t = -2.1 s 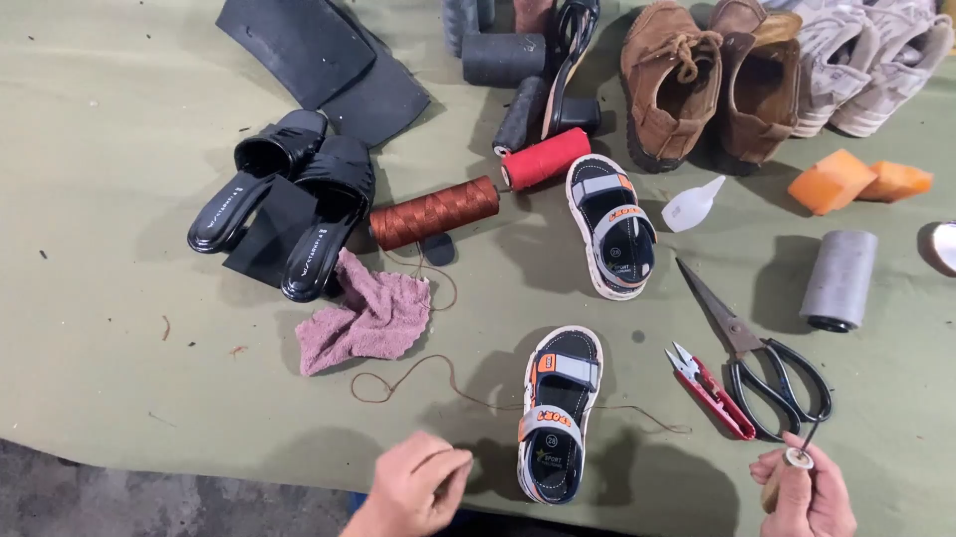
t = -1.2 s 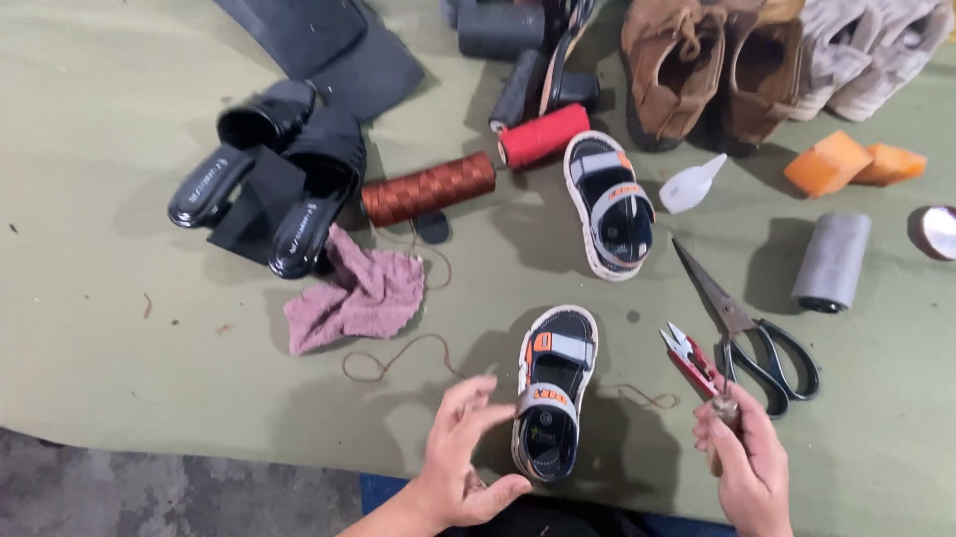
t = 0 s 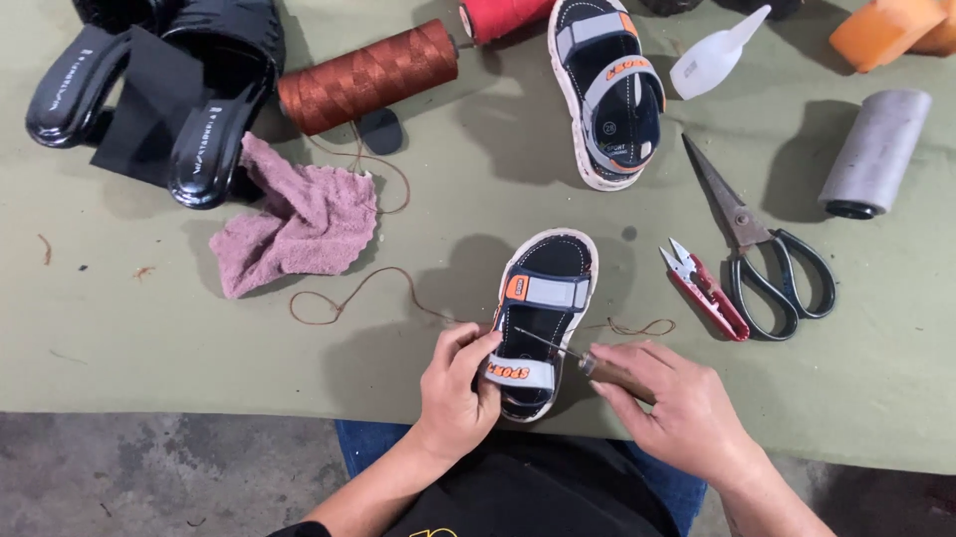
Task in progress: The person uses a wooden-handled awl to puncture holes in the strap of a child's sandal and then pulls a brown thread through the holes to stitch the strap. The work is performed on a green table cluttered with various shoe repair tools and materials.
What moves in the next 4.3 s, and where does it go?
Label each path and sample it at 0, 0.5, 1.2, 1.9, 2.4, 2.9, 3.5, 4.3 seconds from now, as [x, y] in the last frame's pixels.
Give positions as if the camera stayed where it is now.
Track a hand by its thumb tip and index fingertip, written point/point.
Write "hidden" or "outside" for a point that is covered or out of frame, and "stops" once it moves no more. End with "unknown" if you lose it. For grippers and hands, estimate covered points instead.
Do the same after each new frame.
child's sandal with grey and orange straps: [538, 325] [552, 328] [552, 323] [554, 324] [544, 325] [545, 324] [545, 326] [557, 369]
wooden-handled awl: [592, 365] [580, 351] [583, 346] [585, 343] [579, 339] [578, 327] [566, 331] [573, 370]
left hand: [475, 370]/[493, 336] [481, 360]/[505, 344] [487, 354]/[505, 336] [484, 355]/[505, 336] [480, 392]/[498, 306] [514, 367]/[523, 279] [521, 367]/[524, 283] [501, 389]/[509, 302]
right hand: [602, 383]/[596, 348] [597, 372]/[591, 340] [602, 369]/[594, 330] [603, 363]/[595, 328] [601, 358]/[588, 326] [593, 340]/[581, 315] [588, 351]/[572, 319] [593, 385]/[575, 356]

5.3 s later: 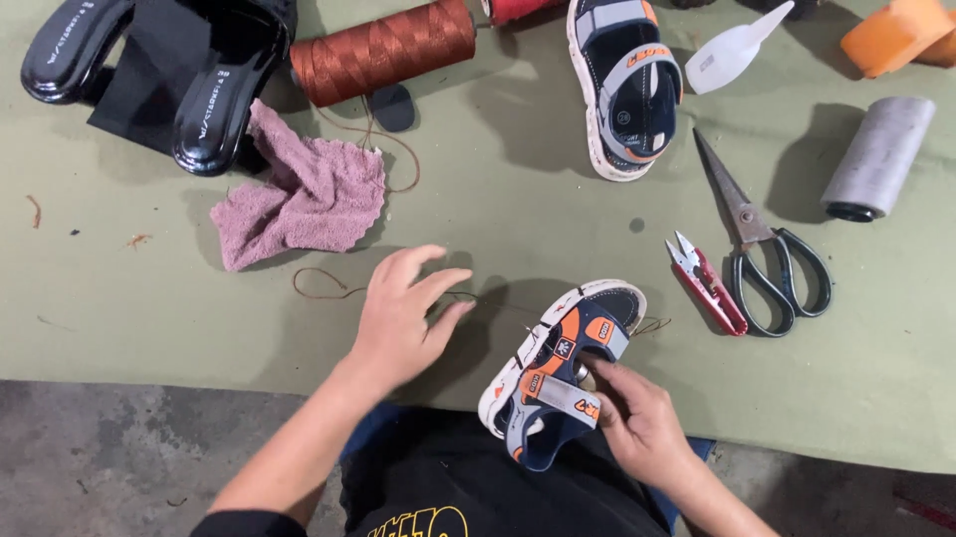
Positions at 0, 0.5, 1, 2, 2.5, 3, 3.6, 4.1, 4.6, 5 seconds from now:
child's sandal with grey and orange straps: [560, 370] [547, 377] [545, 394] [549, 421] [546, 385] [560, 374] [572, 362] stops
wooden-handled awl: [584, 374] [576, 389] [578, 403] [580, 438] [581, 404] [591, 393] [603, 363] [596, 355] [599, 364] [597, 364]
loose length of brown thread: [358, 289] [427, 316] [441, 322] [448, 322] [454, 336] [460, 332] [395, 288] [406, 295] [409, 302] [423, 298]
left hand: [466, 301]/[463, 275] [525, 361]/[550, 350] [542, 392]/[568, 370] [534, 421]/[561, 375] [525, 380]/[529, 327] [515, 370]/[502, 316] [542, 358]/[547, 288] [524, 335]/[532, 320] [514, 337]/[514, 345] [517, 335]/[509, 345]
right hand: [596, 398]/[584, 358] [578, 409]/[569, 371] [584, 422]/[562, 389] [591, 460]/[577, 419] [589, 423]/[580, 388] [594, 411]/[592, 377] [605, 385]/[604, 360] [611, 374]/[598, 350] [607, 374]/[596, 355] [603, 382]/[594, 351]

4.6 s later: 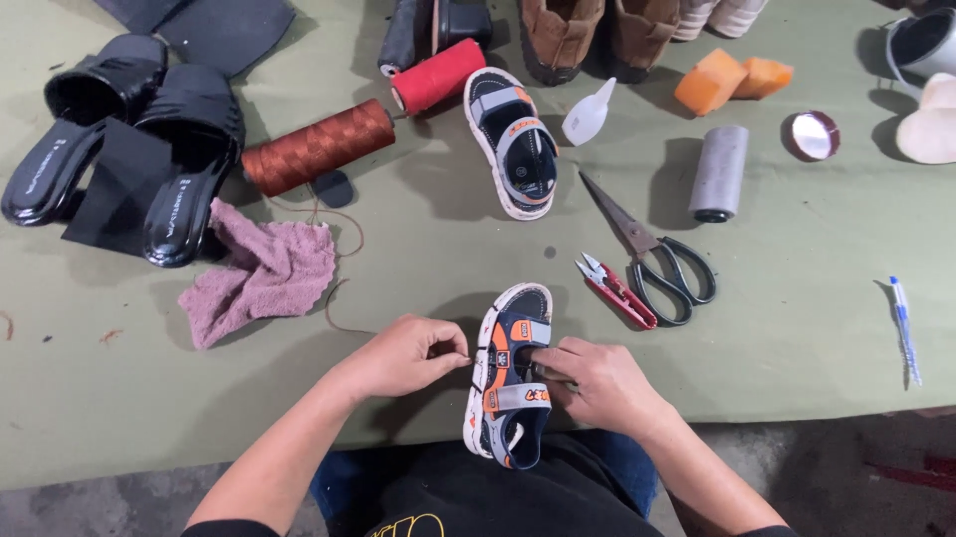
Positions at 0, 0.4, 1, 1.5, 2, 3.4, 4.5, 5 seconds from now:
child's sandal with grey and orange straps: [508, 373] [510, 370] [513, 361] [513, 362] [511, 362] [498, 392] [500, 390] [501, 410]
wooden-handled awl: [538, 370] [534, 369] [539, 368] [539, 368] [538, 367] [537, 391] [535, 391] [542, 410]
loose length of brown thread: [356, 330] [385, 326] [385, 340] stops
left hand: [460, 358]/[461, 365] [463, 357]/[459, 367] [464, 347]/[462, 353] [466, 346]/[465, 355] [459, 328]/[464, 313] [488, 388]/[506, 359] [491, 389]/[511, 367] [495, 415]/[522, 405]
right hand: [546, 377]/[534, 363] [542, 384]/[529, 358] [543, 383]/[528, 358] [542, 384]/[530, 359] [540, 376]/[530, 354] [529, 395]/[522, 379] [535, 390]/[529, 376] [525, 422]/[526, 401]

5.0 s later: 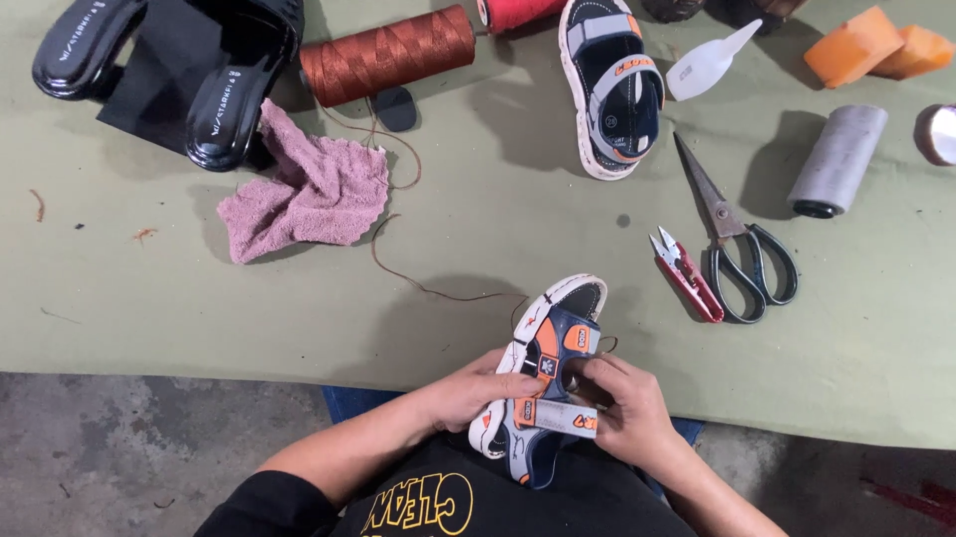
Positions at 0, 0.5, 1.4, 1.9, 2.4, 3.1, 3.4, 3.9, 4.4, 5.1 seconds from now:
child's sandal with grey and orange straps: [541, 379] [538, 394] [524, 379] [537, 339] [551, 330] [539, 333] [543, 334] [545, 334] [544, 336] [537, 338]
wooden-handled awl: [583, 386] [576, 413] [597, 424] [614, 360] [620, 345] [596, 346] [597, 346] [607, 350] [607, 352] [678, 332]
loose length of brown thread: [466, 298] [466, 298] [593, 350] [561, 300] [523, 241] [506, 241] [509, 240] stops
left hand: [538, 385]/[563, 378] [529, 409]/[551, 396] [508, 404]/[533, 378] [500, 343]/[516, 308] [531, 325]/[541, 315] [525, 312]/[524, 303] [541, 312]/[530, 303] [543, 313]/[536, 307] [538, 310]/[533, 311] [539, 325]/[523, 340]
right hand: [562, 395]/[567, 374] [576, 432]/[552, 396] [600, 438]/[582, 414] [604, 376]/[602, 341] [607, 363]/[610, 320] [583, 362]/[585, 320] [585, 364]/[586, 321] [592, 369]/[595, 326] [592, 370]/[596, 327] [667, 346]/[680, 311]

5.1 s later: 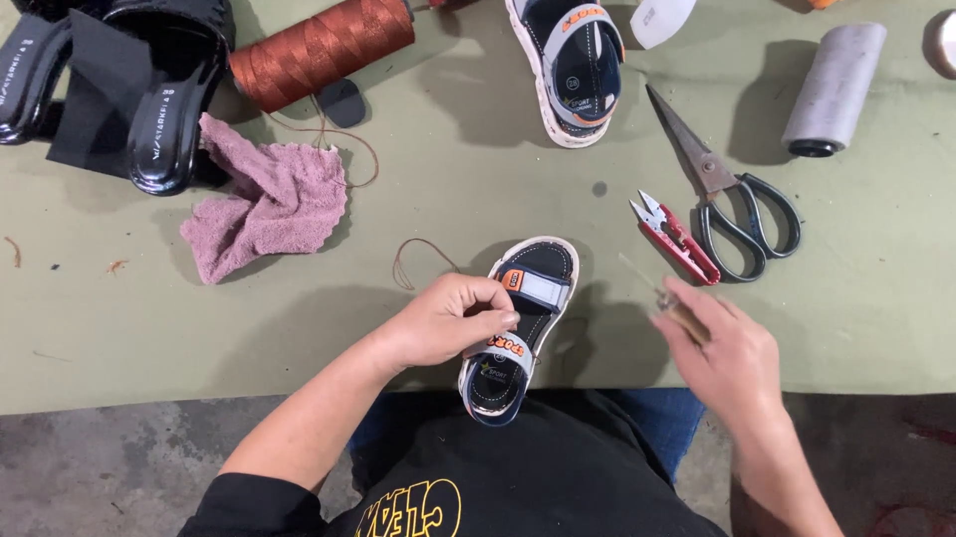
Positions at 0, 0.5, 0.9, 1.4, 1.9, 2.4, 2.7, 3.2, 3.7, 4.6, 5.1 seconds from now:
child's sandal with grey and orange straps: [517, 328] [517, 328] [517, 328] [517, 328] [517, 328] [517, 328] [516, 329] [519, 329] [558, 326] [552, 323] [561, 323]
wooden-handled awl: [669, 304] [650, 289] stops
loose length of brown thread: [438, 251] [444, 252] [438, 247] [434, 248] [415, 242] [412, 240] [432, 247] [434, 264] [436, 291] [416, 291] [416, 291]
left hand: [514, 317]/[500, 334] [498, 320]/[507, 325] [497, 319]/[520, 316] [509, 330]/[526, 316] [525, 295]/[530, 293] [473, 286]/[478, 279] [461, 325]/[488, 295] [478, 323]/[484, 307] [460, 334]/[464, 335] [526, 366]/[523, 321] [504, 382]/[524, 374]
right hand: [659, 320]/[670, 282] [544, 372]/[546, 347] [555, 348]/[554, 346] [523, 328]/[528, 329] [528, 330]/[523, 298] [691, 312]/[677, 315] [736, 288]/[717, 289] [549, 414]/[546, 326] [551, 367]/[596, 370] [583, 396]/[603, 307] [534, 399]/[533, 378]

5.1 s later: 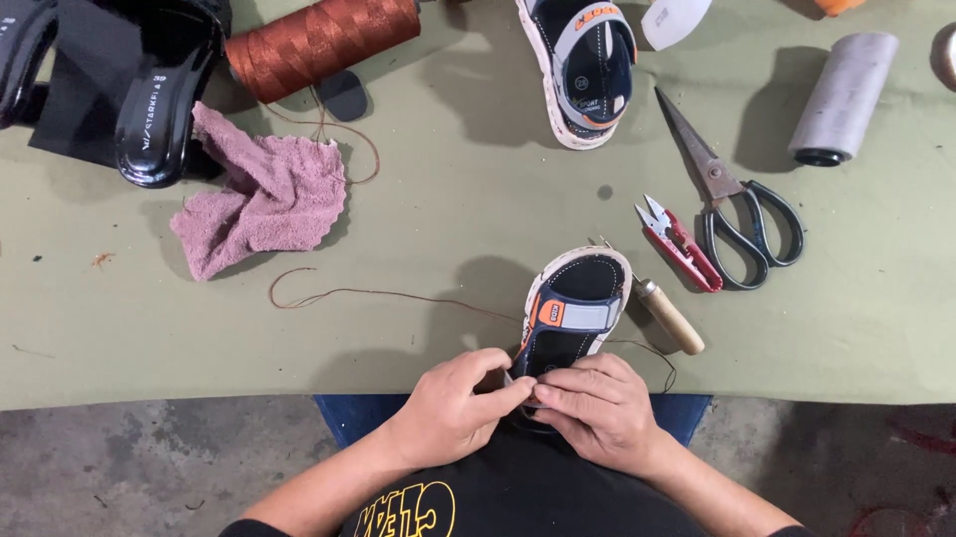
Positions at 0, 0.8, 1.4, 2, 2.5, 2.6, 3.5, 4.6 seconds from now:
child's sandal with grey and orange straps: [565, 331] [560, 333] [559, 331] [559, 331] [568, 334] [572, 337] [565, 351] [565, 351]
loose length of brown thread: [433, 300] [433, 300] [407, 295] [407, 295] [389, 290] [388, 289] [404, 294] [440, 260]
left hand: [505, 390]/[526, 382] [514, 345]/[519, 310] [498, 330]/[505, 320] [497, 328]/[495, 326] [491, 298]/[496, 312] [488, 291]/[491, 308] [503, 290]/[490, 313] [504, 335]/[496, 312]
right hand: [536, 409]/[536, 388] [585, 331]/[584, 317] [573, 333]/[581, 336] [576, 336]/[586, 338] [606, 348]/[612, 360] [607, 349]/[615, 368] [558, 338]/[570, 357] [530, 413]/[537, 363]

